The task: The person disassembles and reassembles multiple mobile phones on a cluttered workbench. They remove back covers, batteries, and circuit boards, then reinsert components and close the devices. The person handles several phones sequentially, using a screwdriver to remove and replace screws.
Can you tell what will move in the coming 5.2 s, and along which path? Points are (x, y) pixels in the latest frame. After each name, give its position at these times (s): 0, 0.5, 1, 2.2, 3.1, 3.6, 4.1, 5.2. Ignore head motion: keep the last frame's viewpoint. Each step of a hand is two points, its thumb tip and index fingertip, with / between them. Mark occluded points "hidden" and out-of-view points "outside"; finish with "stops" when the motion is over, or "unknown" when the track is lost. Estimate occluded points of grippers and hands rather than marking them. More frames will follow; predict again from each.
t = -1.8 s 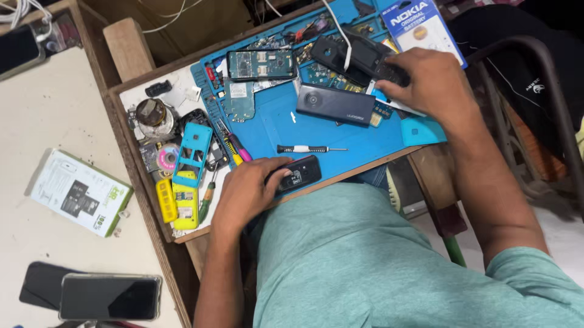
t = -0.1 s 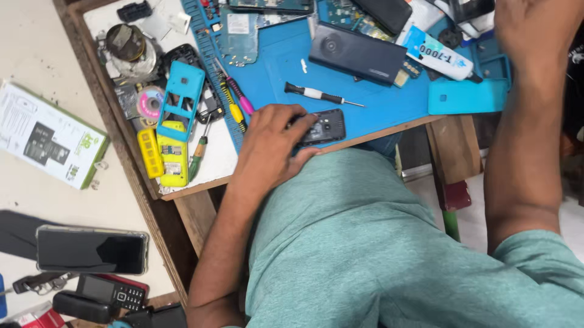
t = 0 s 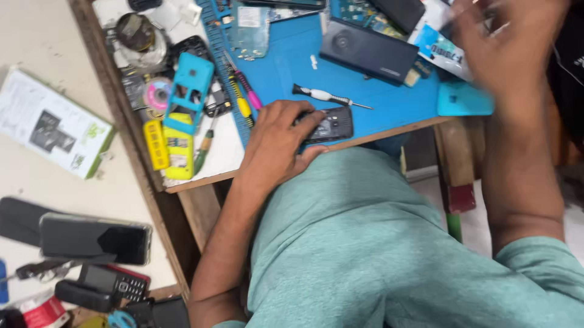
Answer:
black phone with open back: (321, 126) (326, 133) (331, 136) (341, 124) (330, 109) (346, 111) (349, 116) (343, 112)
black and white screwdriver: (324, 96) (336, 109) (312, 64) (386, 93) (367, 111) (401, 138) (396, 177) outside
black phone with silver battery bay: (483, 11) (472, 18) stops
left hand: (324, 155)/(322, 115) (279, 104)/(268, 75) (333, 161)/(331, 126) (332, 146)/(319, 110) (345, 123)/(338, 118) (348, 129)/(345, 123) (321, 113)/(316, 113) (328, 123)/(324, 119)
right hand: (458, 34)/(470, 27) (356, 110)/(342, 91) (308, 72)/(313, 64) (372, 95)/(376, 88) (348, 123)/(347, 121) (378, 152)/(370, 143) (409, 181)/(374, 157) (439, 6)/outside

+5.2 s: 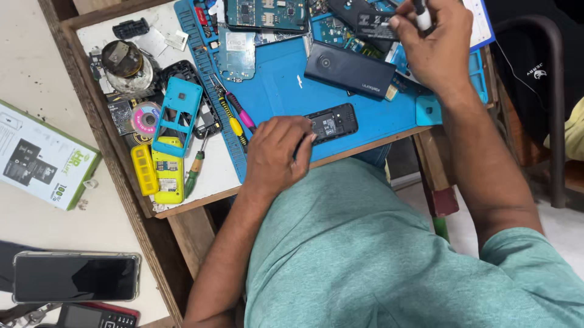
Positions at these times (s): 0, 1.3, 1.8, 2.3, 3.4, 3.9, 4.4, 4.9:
black and white screwdriver: (423, 18) (386, 98) (386, 108) (342, 110) (363, 92) (334, 99) stops
pink and black screwdriver: (238, 108) (238, 108) (238, 108) (238, 108) (211, 119) (208, 126) stops
yellow and black screwdriver: (233, 120) (233, 120) (233, 120) (233, 120) (221, 120) (222, 130) stops
left hand: (311, 136)/(307, 132) (323, 142)/(311, 112) (321, 152)/(309, 114) (323, 153)/(309, 110) (258, 139)/(246, 119) (329, 155)/(307, 118) stops
right hand: (402, 25)/(403, 18) (358, 92)/(362, 87) (361, 108)/(362, 102) (329, 121)/(322, 111) (347, 109)/(354, 85) (324, 114)/(353, 81) (320, 115)/(345, 83) (320, 114)/(347, 83)

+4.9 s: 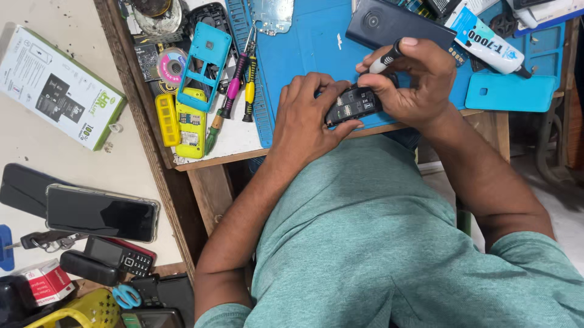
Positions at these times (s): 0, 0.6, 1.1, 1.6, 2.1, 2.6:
black and white screwdriver: (380, 64) (367, 79) (362, 73) (357, 76) hidden hidden
right hand: (363, 81)/(405, 45) (344, 98)/(375, 66) (346, 94)/(370, 65) (343, 93)/(366, 59) (346, 95)/(367, 66) (351, 94)/(358, 74)

